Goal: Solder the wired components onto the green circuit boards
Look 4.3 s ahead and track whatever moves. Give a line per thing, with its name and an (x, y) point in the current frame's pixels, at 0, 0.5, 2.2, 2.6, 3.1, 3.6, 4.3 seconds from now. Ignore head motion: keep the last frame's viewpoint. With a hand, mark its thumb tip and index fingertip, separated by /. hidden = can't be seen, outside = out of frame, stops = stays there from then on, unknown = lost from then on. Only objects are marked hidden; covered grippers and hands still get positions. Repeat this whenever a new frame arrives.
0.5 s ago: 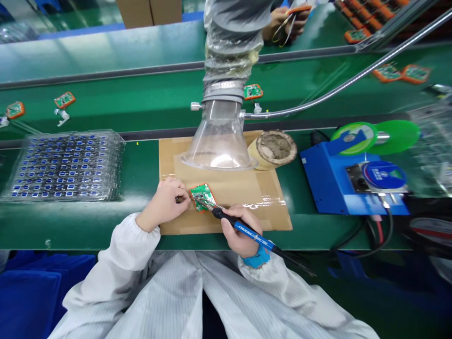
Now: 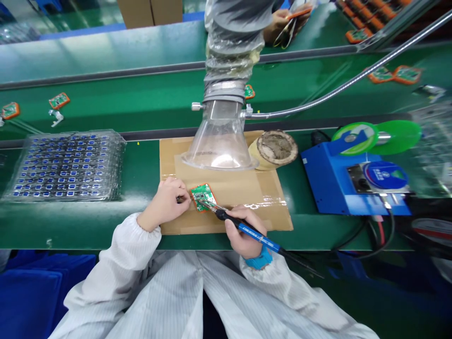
blue soldering iron: (244, 227) (292, 194) (281, 215) (265, 209) (223, 212) (223, 214) (225, 209)
green circuit board in orange case: (203, 197) (203, 199) (80, 105) stops
green circuit board in orange case: (249, 91) hidden hidden (210, 192) (205, 192) stops
left hand: (189, 199)/(186, 206) (188, 199)/(184, 205) (185, 133)/(180, 137) (191, 192)/(185, 195) (110, 185)/(121, 180) (78, 175)/(81, 175) (85, 169)/(93, 167)
right hand: (227, 218)/(227, 217) (282, 183)/(289, 175) (262, 201)/(262, 195) (249, 200)/(248, 192) (211, 207)/(210, 191) (210, 207)/(210, 190) (212, 205)/(213, 188)

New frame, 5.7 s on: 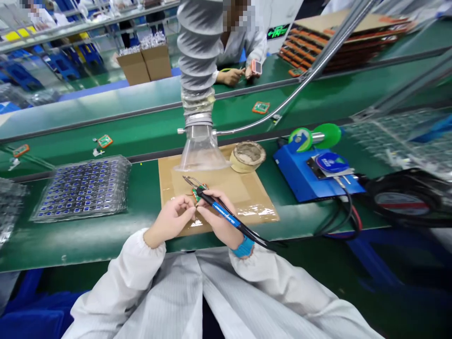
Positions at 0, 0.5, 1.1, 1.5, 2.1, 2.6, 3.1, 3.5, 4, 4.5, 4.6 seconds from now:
blue soldering iron: (222, 210) (221, 207) (242, 208) (236, 208) (235, 211) (235, 212) (238, 212) (234, 211) (241, 210) (267, 196) (273, 193)
green circuit board in orange case: (198, 195) (199, 186) (200, 185) (201, 181) stops
left hand: (197, 208)/(193, 214) (197, 204)/(195, 208) (191, 198)/(191, 202) (193, 197)/(192, 202) (193, 198)/(192, 202) (193, 197)/(193, 202) (193, 198)/(192, 202) (193, 198)/(192, 202) (193, 198)/(192, 203) (192, 201)/(191, 204) (189, 201)/(189, 204)
right hand: (198, 207)/(203, 195) (200, 203)/(205, 195) (227, 203)/(226, 201) (220, 205)/(221, 202) (219, 206)/(220, 204) (219, 208)/(219, 206) (221, 207)/(221, 206) (219, 206)/(220, 206) (226, 206)/(226, 203) unknown

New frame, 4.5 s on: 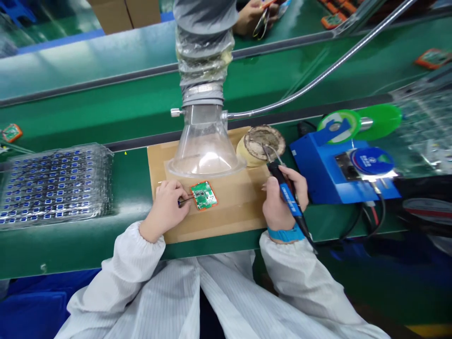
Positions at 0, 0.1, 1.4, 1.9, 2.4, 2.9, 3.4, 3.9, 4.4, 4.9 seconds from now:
blue soldering iron: (284, 203) (292, 200) (271, 209) (275, 212) (260, 214) (244, 217) (212, 222) (214, 218) (214, 217) (226, 217)
green circuit board in orange case: (204, 195) (204, 197) (9, 130) stops
green circuit board in orange case: (273, 79) (273, 79) (273, 79) (165, 119) (105, 209) (186, 232) (186, 221) (187, 222) (192, 219) (195, 220)
small blue display component: hidden hidden hidden hidden hidden hidden hidden hidden (104, 184) (193, 210)
left hand: (188, 201)/(187, 204) (185, 202)/(184, 206) (185, 121)/(183, 113) (177, 122)/(168, 126) (142, 155)/(130, 159) (182, 197)/(187, 198) (80, 187)/(86, 185) (65, 189)/(70, 186) (97, 184)/(98, 185) (199, 217)/(197, 217)

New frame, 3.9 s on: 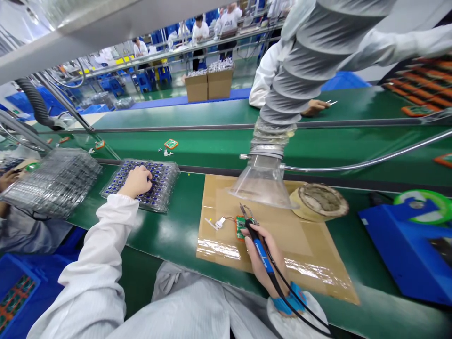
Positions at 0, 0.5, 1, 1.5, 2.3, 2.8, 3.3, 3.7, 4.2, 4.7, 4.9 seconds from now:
blue soldering iron: (260, 248) (260, 247) (275, 248) (276, 249) (274, 248) (300, 264) (288, 262) stops
green circuit board in orange case: (244, 227) (241, 226) (244, 224) (241, 224) (241, 224) (242, 232) (242, 234) stops
small blue display component: hidden (179, 185) (242, 229) (242, 232) hidden hidden hidden hidden hidden hidden hidden
left hand: (149, 181)/(151, 180) (177, 183)/(175, 184) (248, 235)/(243, 238) (246, 237)/(244, 241) (243, 228)/(242, 233) (233, 221)/(234, 225) stops
right hand: (246, 239)/(249, 225) (247, 236)/(250, 224) (251, 235)/(259, 226) (248, 233)/(258, 226) (249, 231)/(257, 226) (277, 249)/(276, 245) (266, 247)/(267, 243) stops

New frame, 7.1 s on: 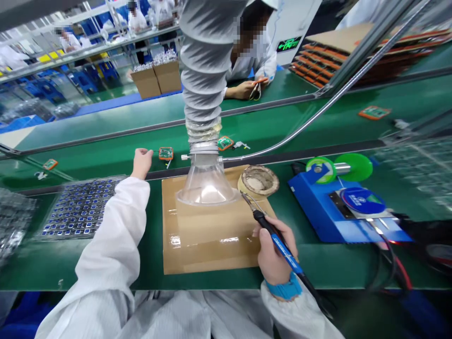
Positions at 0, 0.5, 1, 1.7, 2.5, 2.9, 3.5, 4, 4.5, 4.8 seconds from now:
blue soldering iron: (278, 243) (273, 241) (271, 243) (239, 250) (214, 253) (214, 250) (223, 246) (225, 243) (244, 253) (236, 254)
green circuit board in orange case: (225, 143) (225, 143) (225, 143) (225, 143) (192, 235) (194, 234) (194, 231) (197, 230) stops
small blue display component: hidden hidden hidden hidden hidden (133, 209) (198, 239) hidden hidden hidden
right hand: (260, 229)/(264, 221) (257, 229)/(259, 220) (254, 231)/(258, 223) (221, 243)/(223, 229) (200, 246)/(201, 230) (202, 243)/(203, 228) (201, 240)/(206, 228) (205, 234)/(210, 226) (227, 246)/(226, 243) (218, 247)/(218, 244)

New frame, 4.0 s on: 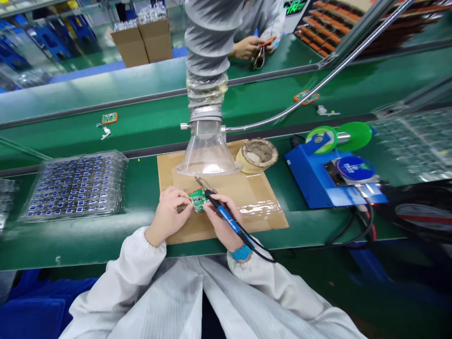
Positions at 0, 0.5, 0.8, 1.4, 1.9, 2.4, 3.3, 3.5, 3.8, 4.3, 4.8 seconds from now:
blue soldering iron: (225, 213) (243, 221) (235, 222) (233, 224) (234, 225) (233, 225) (278, 192) (274, 214) (265, 212) (260, 211) (259, 213)
green circuit board in orange case: (198, 201) (200, 201) (199, 199) (198, 200) (198, 199) (197, 198) (196, 200) (188, 205) (164, 179) (108, 129) (108, 129)
left hand: (192, 204)/(192, 209) (187, 204)/(185, 210) (186, 204)/(185, 210) (186, 204)/(184, 210) (186, 204)/(184, 210) (186, 204)/(184, 209) (185, 208)/(184, 211) (180, 207)/(176, 210) (155, 166)/(152, 169) (143, 190)/(147, 193) (91, 176)/(95, 173)
right hand: (205, 206)/(210, 198) (226, 215)/(225, 213) (218, 217)/(218, 214) (216, 218)/(217, 216) (217, 218)/(217, 216) (216, 218)/(217, 216) (264, 182)/(270, 174) (257, 199)/(262, 192) (247, 202)/(250, 197) (242, 203)/(247, 197) (241, 204)/(245, 197)

